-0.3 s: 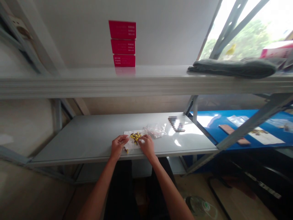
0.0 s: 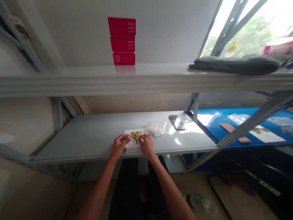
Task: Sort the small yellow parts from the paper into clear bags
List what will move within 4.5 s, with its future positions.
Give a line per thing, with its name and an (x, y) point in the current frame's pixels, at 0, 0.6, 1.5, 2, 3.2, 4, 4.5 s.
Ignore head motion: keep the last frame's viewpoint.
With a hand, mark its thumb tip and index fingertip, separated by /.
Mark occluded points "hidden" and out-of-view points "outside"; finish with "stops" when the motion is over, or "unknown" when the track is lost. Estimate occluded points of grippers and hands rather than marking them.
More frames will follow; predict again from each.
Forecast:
small clear zip bag: (126, 145) (129, 147) (128, 144) (128, 145) (133, 146) stops
right hand: (140, 138)/(138, 139) (136, 141)/(133, 140) (137, 138)/(135, 138) (135, 141)/(131, 141) (134, 139)/(133, 141) stops

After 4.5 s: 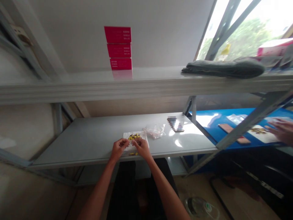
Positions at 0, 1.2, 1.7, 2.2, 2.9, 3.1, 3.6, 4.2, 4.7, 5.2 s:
small clear zip bag: (131, 149) (131, 148) (131, 150) (132, 149) (132, 149) (120, 146) (113, 143) (110, 139) (108, 136) (108, 136)
small clear zip bag: hidden hidden hidden hidden hidden hidden hidden (151, 131) (128, 138) (122, 141)
left hand: (130, 141)/(129, 143) (129, 142)/(129, 143) (131, 143)/(131, 145) (130, 142)/(130, 145) (129, 142)/(129, 145) (120, 137)/(120, 140) (120, 142)/(120, 136) (115, 138)/(115, 131) (127, 137)/(125, 135) (123, 138)/(122, 140)
right hand: (133, 141)/(132, 144) (134, 140)/(132, 146) (132, 142)/(130, 148) (132, 141)/(131, 146) (134, 140)/(132, 146) (138, 136)/(133, 143) (138, 138)/(135, 146) (154, 127)/(152, 128) (132, 136)/(131, 138) (138, 139)/(137, 141)

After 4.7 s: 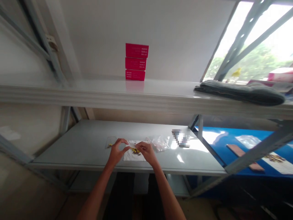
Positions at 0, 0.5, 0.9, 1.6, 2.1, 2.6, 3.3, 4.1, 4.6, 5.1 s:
small clear zip bag: (132, 147) (125, 150) (126, 152) (128, 154) (131, 157) (130, 156) (128, 154) (131, 157) (130, 159) (128, 155)
left hand: (130, 147)/(129, 144) (127, 147)/(125, 149) (126, 148)/(125, 144) (130, 151)/(130, 147) (135, 155)/(135, 152) (132, 152)/(129, 152) (130, 150)/(129, 150) (133, 154)/(134, 150) (133, 154)/(131, 153) (130, 149)/(130, 151)
right hand: (136, 146)/(134, 148) (141, 150)/(140, 152) (140, 152)/(140, 153) (140, 151)/(139, 152) (137, 153)/(135, 153) (134, 157)/(131, 153) (139, 152)/(137, 152) (135, 155)/(134, 155) (136, 154)/(135, 154) (142, 150)/(139, 149)

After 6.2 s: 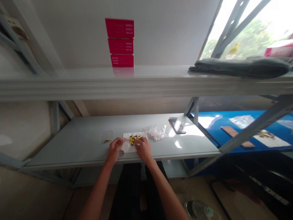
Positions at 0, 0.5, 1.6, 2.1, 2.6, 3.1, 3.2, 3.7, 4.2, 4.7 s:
left hand: (124, 140)/(125, 142) (132, 145)/(132, 145) (126, 140)/(127, 140) (128, 142)/(128, 140) (132, 145)/(131, 144) (123, 140)/(121, 140) (123, 140)/(121, 140) (124, 141)/(122, 140) (127, 142)/(126, 142) (132, 146)/(131, 145)

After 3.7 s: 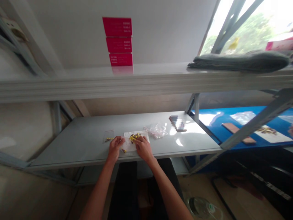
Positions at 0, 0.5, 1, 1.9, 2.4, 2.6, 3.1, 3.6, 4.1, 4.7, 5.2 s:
small clear zip bag: (125, 146) (125, 148) (129, 147) stops
left hand: (125, 139)/(123, 139) (128, 141)/(127, 141) (133, 144)/(132, 144) (129, 142)/(129, 140) (128, 141)/(127, 141) stops
right hand: (138, 143)/(132, 141) (137, 142)/(135, 143) (135, 144)/(133, 143) (138, 146)/(132, 138) (131, 139)/(131, 142) (131, 141)/(130, 143) stops

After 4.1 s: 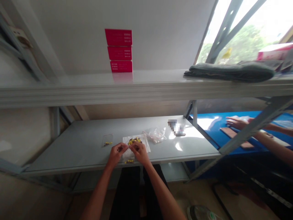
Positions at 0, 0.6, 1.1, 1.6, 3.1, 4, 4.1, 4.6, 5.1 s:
small clear zip bag: (129, 155) (128, 153) (127, 154) (128, 152) (107, 141) stops
small clear zip bag: hidden hidden hidden hidden (122, 145) (128, 151) (127, 151) (122, 150) (124, 151)
left hand: (128, 146)/(128, 148) (128, 147)/(127, 148) (128, 147)/(128, 147) (125, 144)/(127, 146) (122, 138)/(123, 141) (130, 146)/(131, 145) (129, 147)/(130, 145) (126, 143)/(125, 141) (127, 145)/(127, 142)
right hand: (130, 145)/(130, 149) (130, 146)/(130, 150) (130, 146)/(129, 150) (132, 144)/(132, 150) (137, 140)/(134, 141) (131, 148)/(129, 149) (131, 149)/(129, 149) (132, 148)/(131, 147) (133, 145)/(130, 145)

